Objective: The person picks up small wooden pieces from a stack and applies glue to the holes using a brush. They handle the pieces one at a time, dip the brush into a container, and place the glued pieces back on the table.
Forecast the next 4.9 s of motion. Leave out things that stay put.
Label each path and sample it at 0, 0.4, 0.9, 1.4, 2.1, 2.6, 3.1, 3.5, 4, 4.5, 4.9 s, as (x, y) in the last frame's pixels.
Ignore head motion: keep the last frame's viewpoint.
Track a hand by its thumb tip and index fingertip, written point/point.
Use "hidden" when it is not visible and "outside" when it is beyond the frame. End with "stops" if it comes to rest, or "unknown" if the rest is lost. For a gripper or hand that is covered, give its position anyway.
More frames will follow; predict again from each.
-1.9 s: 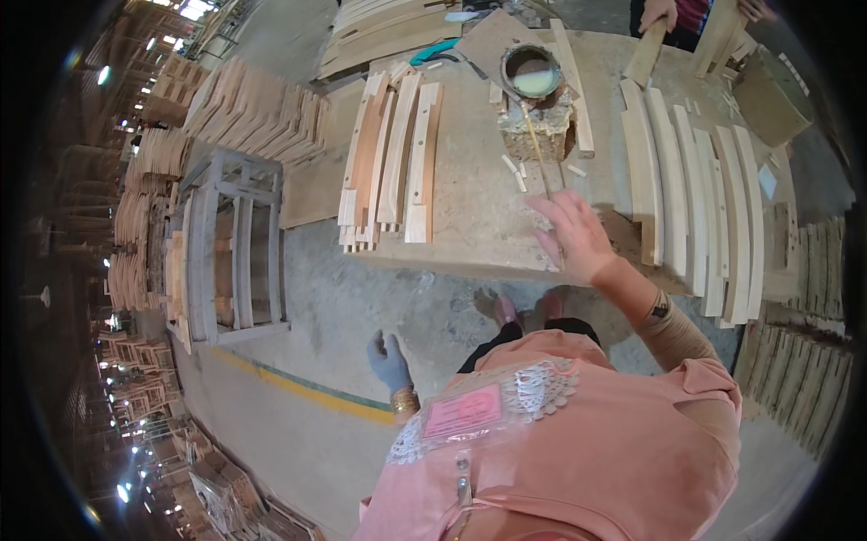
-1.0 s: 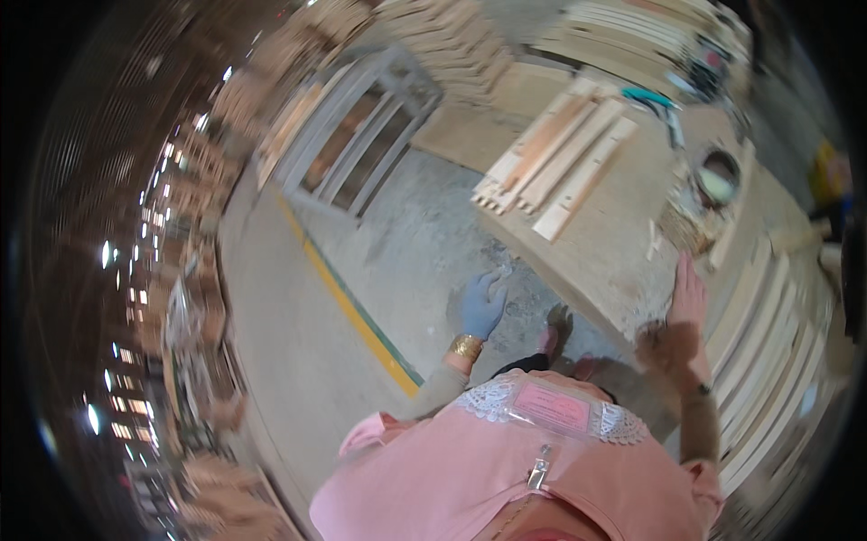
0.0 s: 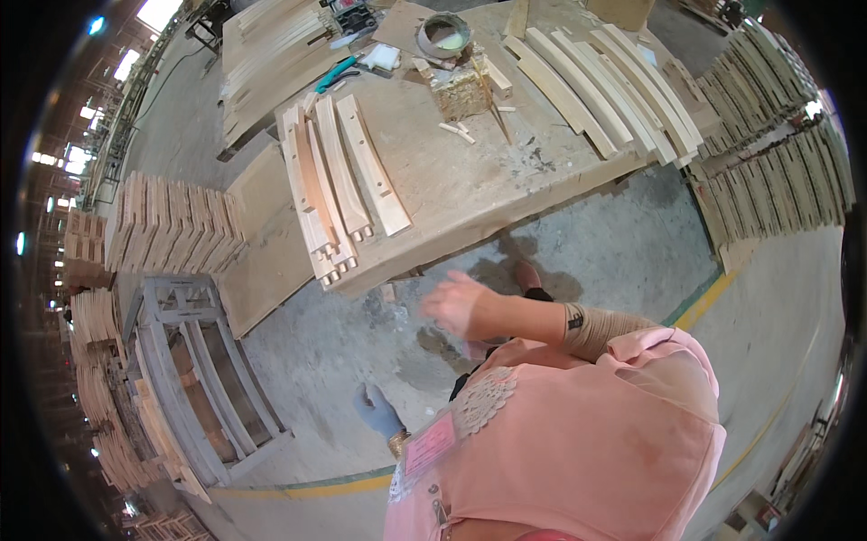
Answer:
left hand: (372, 385)/(361, 382) (325, 365)/(317, 362) (371, 457)/(375, 461) (237, 410)/(242, 409) (183, 368)/(188, 366) (123, 283)/(131, 277) (117, 254)/(129, 250) (118, 252)/(130, 248) (120, 250)/(127, 248) (117, 255)/(123, 250) (117, 251)/(129, 244)
right hand: (448, 320)/(426, 315) (392, 332)/(378, 331) (282, 377)/(276, 381) (243, 378)/(239, 373) (169, 301)/(168, 295) (130, 243)/(136, 235) (122, 209)/(132, 200) (123, 209)/(130, 202) (121, 209)/(129, 206) (122, 219)/(130, 215) (123, 212)/(133, 206)

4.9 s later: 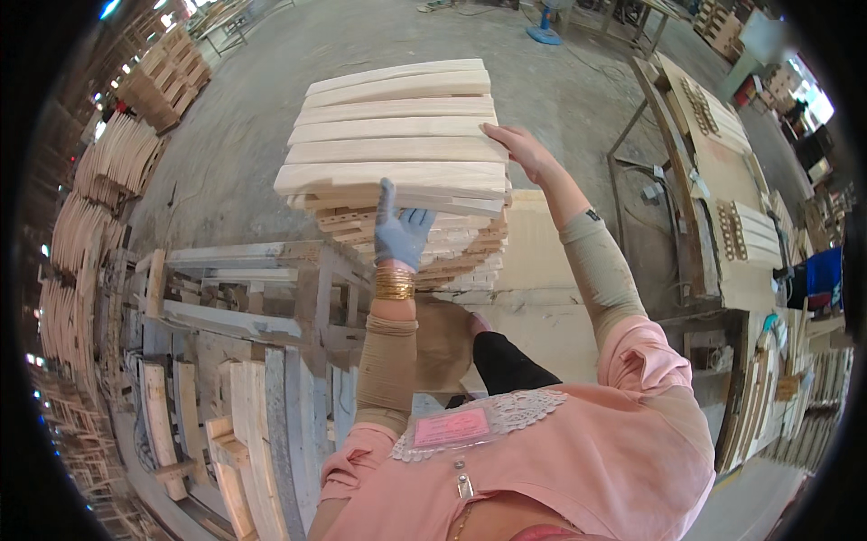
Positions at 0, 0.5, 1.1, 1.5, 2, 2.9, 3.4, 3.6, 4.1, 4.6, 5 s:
wide bundle of curved wooden slats: (396, 160) (395, 155) (398, 184) (372, 206) (359, 244) (601, 361) (703, 491) (712, 506) (750, 469) (767, 414) (761, 399)
left hand: (385, 183)/(405, 188) (390, 181)/(407, 189) (372, 228)/(387, 206) (340, 244)/(355, 224) (288, 249)/(297, 228) (523, 391)/(520, 345) (689, 486)/(692, 472) (707, 488)/(705, 488) (751, 461)/(747, 458) (767, 418)/(763, 410) (766, 419)/(768, 401)
right hand: (483, 125)/(485, 134) (477, 100)/(480, 110) (426, 119)/(422, 130) (406, 144)/(405, 154) (421, 225)/(389, 207) (673, 467)/(675, 410) outside/(715, 513) outside/(718, 525) (754, 493)/(749, 483) (780, 432)/(772, 424) (770, 409)/(770, 392)

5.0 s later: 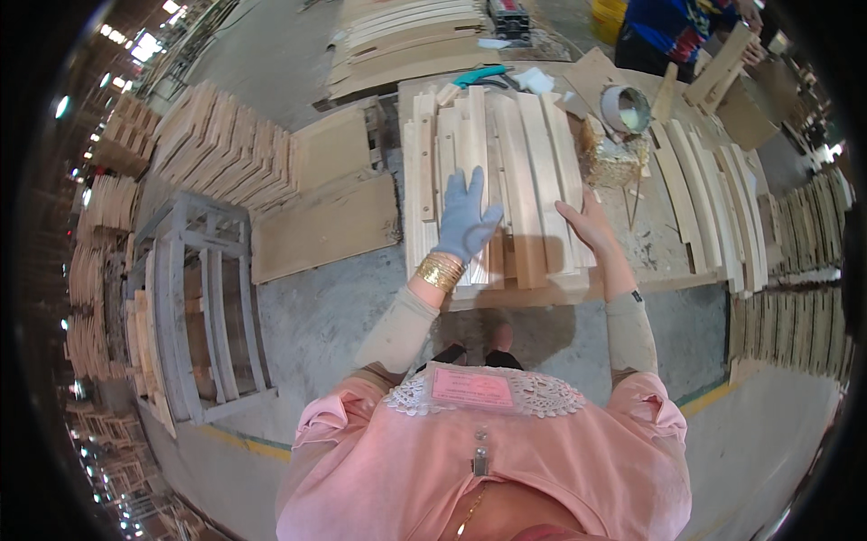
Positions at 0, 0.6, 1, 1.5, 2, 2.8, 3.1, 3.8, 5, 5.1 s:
wide bundle of curved wooden slats: (518, 187) (556, 180) stops
small bundle of curved wooden slats: (180, 115) (180, 115) (180, 115) (180, 115) (180, 115) (177, 112) (182, 120) (164, 139) (214, 294) (231, 307)
left hand: (502, 208)/(477, 169) (348, 309)/(332, 289) (288, 326)/(285, 312) (226, 300)/(223, 292) (181, 225)/(181, 217) (179, 129)/(174, 130) (174, 131)/(177, 134) (157, 151)/(162, 146) (191, 283)/(217, 264) (202, 296)/(236, 276)
right hand: (561, 205)/(575, 185) (430, 204)/(444, 169) (276, 279)/(266, 259) (228, 186)/(228, 177) (193, 143)/(196, 136) (184, 99)/(194, 95) (184, 106)/(196, 108) (161, 135)/(180, 127) (197, 316)/(249, 288) (217, 326)/(272, 303)

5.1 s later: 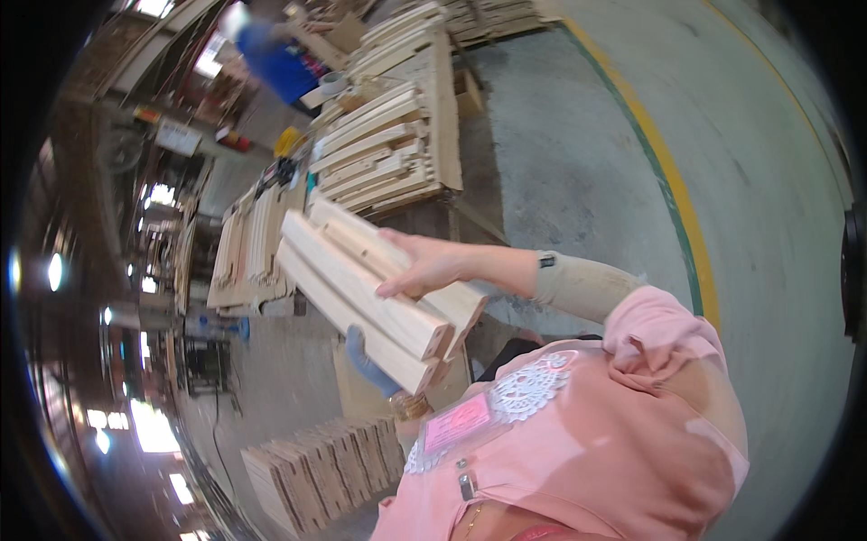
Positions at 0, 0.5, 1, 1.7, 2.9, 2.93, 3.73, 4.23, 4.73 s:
small bundle of curved wooden slats: (379, 291) (362, 143) (359, 115) (368, 120) stops
left hand: (355, 328)/(362, 302) (362, 170)/(362, 160) (354, 122)/(352, 126) (383, 115)/(357, 134) (423, 83)/(388, 73) (425, 77)/(392, 68) (482, 23)/(465, 21) (442, 33)/(423, 37) (393, 72)/(374, 80)
right hand: (384, 297)/(383, 234) (375, 133)/(371, 117) (363, 99)/(362, 107) (380, 115)/(367, 116) (563, 109)/(572, 131) (561, 104)/(568, 126) (541, 68)/(550, 78) (476, 32)/(472, 40) (412, 58)/(408, 67)

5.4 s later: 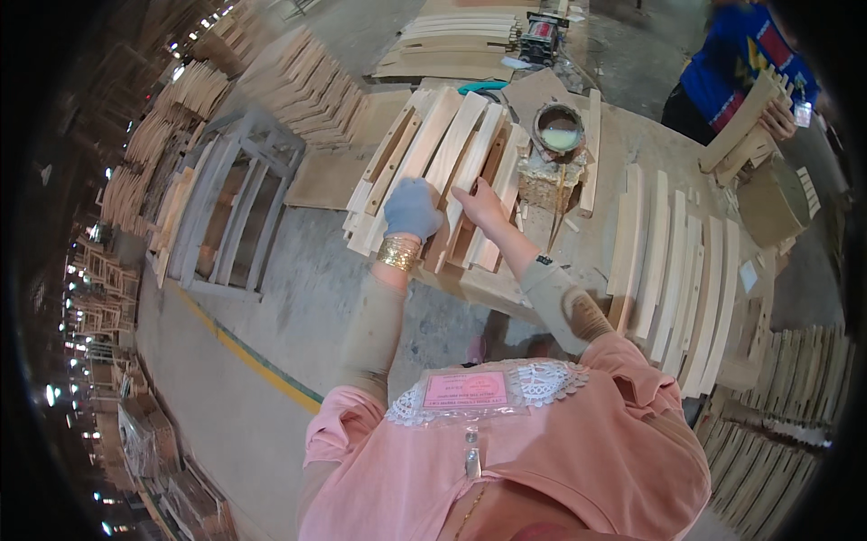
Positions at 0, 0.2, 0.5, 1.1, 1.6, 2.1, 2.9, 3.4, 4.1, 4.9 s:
tan wooden piece with end holes: (447, 156) (440, 166) (422, 182) (417, 200) (475, 170) (598, 190) (570, 223) (419, 221) (496, 196) (482, 196)
pale wooden piece with end holes: (469, 176) (471, 187) (477, 202) (473, 213) (539, 219) (627, 227) (603, 229) (460, 204) (529, 191) (519, 195)
thin glue brush: (558, 206) (558, 206) (558, 206) (558, 206) hidden hidden hidden (552, 214) (592, 116) (586, 136)
left hand: (435, 210)/(422, 193) (436, 206)/(421, 193) (401, 191)/(417, 180) (414, 213)/(434, 191) (490, 213)/(508, 187) (591, 263)/(607, 234) (607, 241)/(610, 176) (428, 207)/(396, 138) (529, 202)/(509, 151) (515, 205)/(500, 153)
right hand: (453, 186)/(472, 185) (459, 193)/(472, 197) (467, 205)/(472, 204) (477, 204)/(466, 199) (513, 242)/(548, 194) (607, 278)/(626, 241) (612, 281)/(612, 248) (558, 237)/(540, 216) (585, 113)/(590, 117) (625, 132)/(615, 138)

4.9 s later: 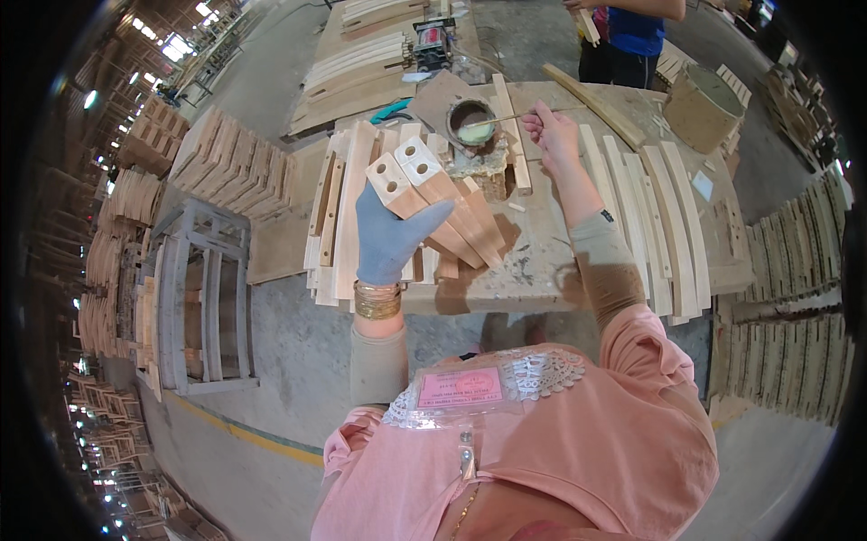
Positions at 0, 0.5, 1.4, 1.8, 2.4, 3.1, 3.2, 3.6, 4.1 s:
tan wooden piece with end holes: (417, 210) (452, 200) (450, 195) (449, 194) (447, 195) (422, 213) (420, 215) (422, 205) (440, 199)
pale wooden piece with end holes: (450, 196) (482, 187) (482, 183) (481, 183) (480, 183) (455, 199) (453, 201) (453, 195) (476, 184)
thin glue brush: (501, 119) (534, 103) (473, 57) (460, 57) (466, 46) (469, 92) (472, 90) (500, 108) (504, 63)
left hand: (449, 206)/(420, 164) (481, 198)/(445, 146) (485, 193)/(455, 146) (484, 193)/(455, 147) (483, 193)/(455, 149) (456, 214)/(433, 177) (453, 214)/(432, 178) (455, 208)/(430, 171) (479, 198)/(447, 158)
right hand: (536, 101)/(529, 111) (557, 92)/(553, 101) (445, 12)/(459, 21) (422, 36)/(442, 32) outside (457, 99)/(472, 101) (460, 95)/(472, 95) (507, 82)/(509, 98) outside/(520, 9)

